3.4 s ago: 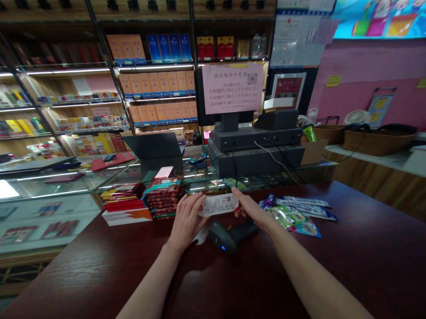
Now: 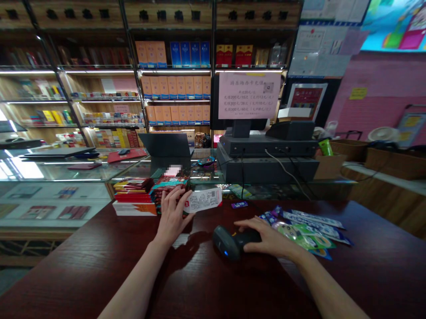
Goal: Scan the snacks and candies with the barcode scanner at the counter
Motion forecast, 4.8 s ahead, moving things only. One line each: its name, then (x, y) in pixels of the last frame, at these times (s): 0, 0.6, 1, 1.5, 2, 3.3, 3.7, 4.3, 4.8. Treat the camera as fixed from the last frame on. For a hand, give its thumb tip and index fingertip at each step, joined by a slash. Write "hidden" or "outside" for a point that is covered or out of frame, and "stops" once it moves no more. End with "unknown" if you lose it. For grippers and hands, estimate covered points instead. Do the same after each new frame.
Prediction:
green lollipop pack with yellow duck: (202, 199) (219, 211) (220, 211) (217, 207) (173, 223) (138, 254) (137, 254) stops
left hand: (191, 209)/(190, 192) (204, 218)/(206, 200) (205, 218)/(204, 197) (194, 212)/(197, 202) (148, 230)/(150, 229) (96, 260)/(116, 254) (96, 259)/(116, 252) (138, 235)/(152, 231) (190, 218)/(201, 217)
right hand: (243, 249)/(235, 226) (239, 210)/(234, 206) (239, 209)/(236, 209) (238, 207)/(235, 206) (196, 220)/(192, 221) (161, 263)/(151, 258) (159, 262)/(149, 258) (186, 237)/(177, 232) (226, 220)/(219, 215)

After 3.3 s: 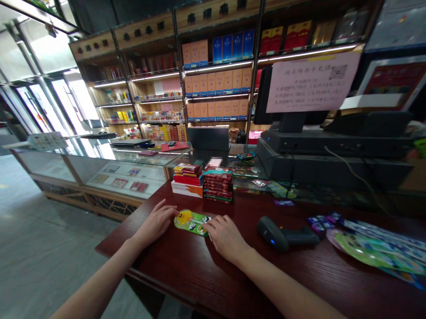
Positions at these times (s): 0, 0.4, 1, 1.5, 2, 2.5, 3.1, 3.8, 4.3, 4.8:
green lollipop pack with panda: (373, 253) (373, 253) (373, 253) (373, 253) (373, 253) (373, 253) (375, 251) (368, 238) (341, 225) (285, 193)
left hand: (167, 219)/(178, 218) (168, 218)/(178, 216) (196, 207)/(205, 206) (238, 202)/(248, 203) (286, 213)/(297, 203) (336, 241)/(343, 215) (371, 272)/(368, 229) (356, 249)/(362, 217) (315, 227)/(328, 201) (268, 194)/(269, 183)
right hand: (212, 233)/(204, 227) (211, 232)/(203, 227) (234, 217)/(226, 212) (274, 211)/(266, 206) (328, 221)/(317, 212) (388, 242)/(371, 230) (404, 252)/(388, 239) (380, 250)/(380, 227) (350, 241)/(351, 215) (307, 202)/(298, 198)

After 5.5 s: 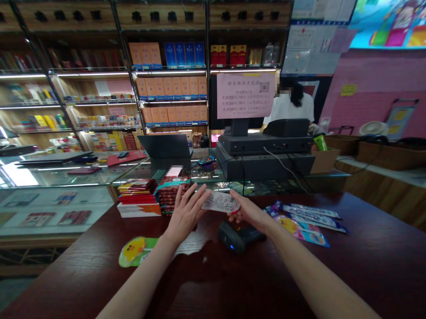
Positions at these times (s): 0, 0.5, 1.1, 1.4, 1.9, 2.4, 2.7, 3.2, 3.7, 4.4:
black handheld barcode scanner: (239, 237) (239, 237) (239, 237) (239, 237) (236, 233) (248, 218) (248, 218) (247, 219) (239, 234) (240, 236)
green lollipop pack with panda: (219, 201) (216, 204) (210, 204) (208, 202) (203, 200) (202, 201) (202, 202) (202, 202) (202, 201) (213, 203)
left hand: (205, 208)/(209, 192) (202, 211)/(204, 194) (196, 214)/(197, 194) (194, 212)/(194, 193) (192, 211)/(191, 192) (189, 211)/(190, 193) (190, 211)/(191, 193) (189, 211)/(190, 192) (189, 211)/(189, 193) (198, 212)/(199, 194)
right hand: (230, 192)/(224, 204) (224, 193)/(220, 205) (245, 221)/(240, 210) (254, 247)/(239, 219) (252, 239)/(235, 226) (258, 229)/(247, 214) (257, 229)/(247, 215) (257, 230)/(246, 216) (251, 243)/(239, 228) (247, 203)/(241, 202)

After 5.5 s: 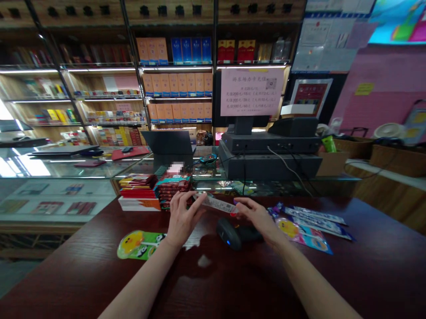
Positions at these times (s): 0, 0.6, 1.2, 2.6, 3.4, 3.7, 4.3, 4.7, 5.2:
green lollipop pack with panda: (218, 205) (208, 198) (157, 219) (143, 244) (141, 240) stops
left hand: (200, 208)/(204, 195) (183, 200)/(178, 185) (133, 216)/(136, 206) (120, 229)/(119, 225) (130, 222)/(130, 214) (161, 214)/(161, 207) (230, 209)/(230, 204) (266, 218)/(264, 213) (296, 239)/(295, 217)
right hand: (235, 203)/(233, 201) (220, 210)/(227, 193) (166, 235)/(169, 211) (152, 258)/(156, 228) (162, 249)/(167, 222) (187, 233)/(189, 212) (258, 217)/(258, 202) (296, 226)/(292, 211) (311, 235)/(304, 219)

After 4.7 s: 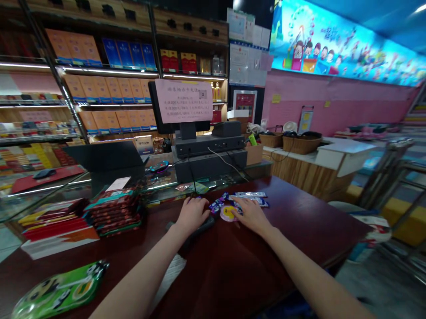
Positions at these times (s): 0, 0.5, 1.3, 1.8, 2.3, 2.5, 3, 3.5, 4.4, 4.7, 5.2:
pink and blue lollipop pack: (234, 213) (237, 212) (244, 211) (223, 204) (176, 210) (163, 214) (151, 217) (146, 215) (151, 217) (149, 217) (144, 210)
left hand: (209, 210)/(209, 207) (234, 220)/(233, 202) (239, 217)/(237, 199) (212, 215)/(215, 188) (161, 226)/(159, 198) (147, 229)/(143, 203) (133, 231)/(133, 210) (134, 229)/(130, 212) (136, 226)/(133, 213) (137, 225)/(133, 212) (132, 221)/(119, 206)
right hand: (233, 209)/(231, 198) (244, 213)/(240, 202) (247, 221)/(244, 201) (228, 215)/(229, 192) (184, 221)/(183, 196) (172, 225)/(170, 199) (160, 227)/(160, 200) (156, 214)/(162, 203) (154, 211)/(157, 215) (154, 209)/(156, 215) (162, 205)/(161, 197)

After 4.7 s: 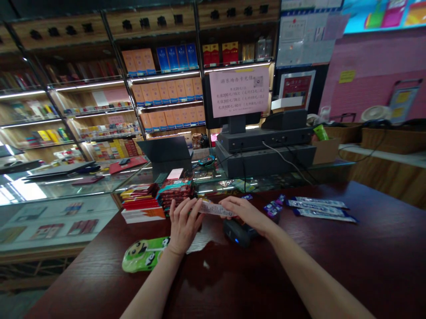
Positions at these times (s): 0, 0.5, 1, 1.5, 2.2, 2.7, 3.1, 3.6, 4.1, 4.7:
black handheld barcode scanner: (241, 233) (241, 233) (241, 233) (241, 233) (241, 233) (243, 233) (244, 223) (244, 224) (244, 234) (245, 236)
pink and blue lollipop pack: (214, 208) (209, 200) (211, 201) (210, 204) (203, 203) (200, 204) (200, 205) (200, 205) (200, 204) (206, 204)
left hand: (200, 213)/(201, 201) (197, 209)/(191, 194) (200, 212)/(194, 195) (199, 215)/(196, 196) (195, 216)/(191, 197) (192, 217)/(188, 198) (190, 217)/(188, 198) (190, 218)/(189, 198) (191, 216)/(187, 198) (195, 215)/(192, 198)
right hand: (220, 202)/(218, 208) (225, 199)/(220, 190) (228, 205)/(223, 185) (226, 208)/(221, 190) (257, 225)/(241, 213) (256, 236)/(240, 222) (256, 228)/(245, 214) (254, 229)/(244, 216) (254, 240)/(244, 226) (254, 211)/(243, 208)

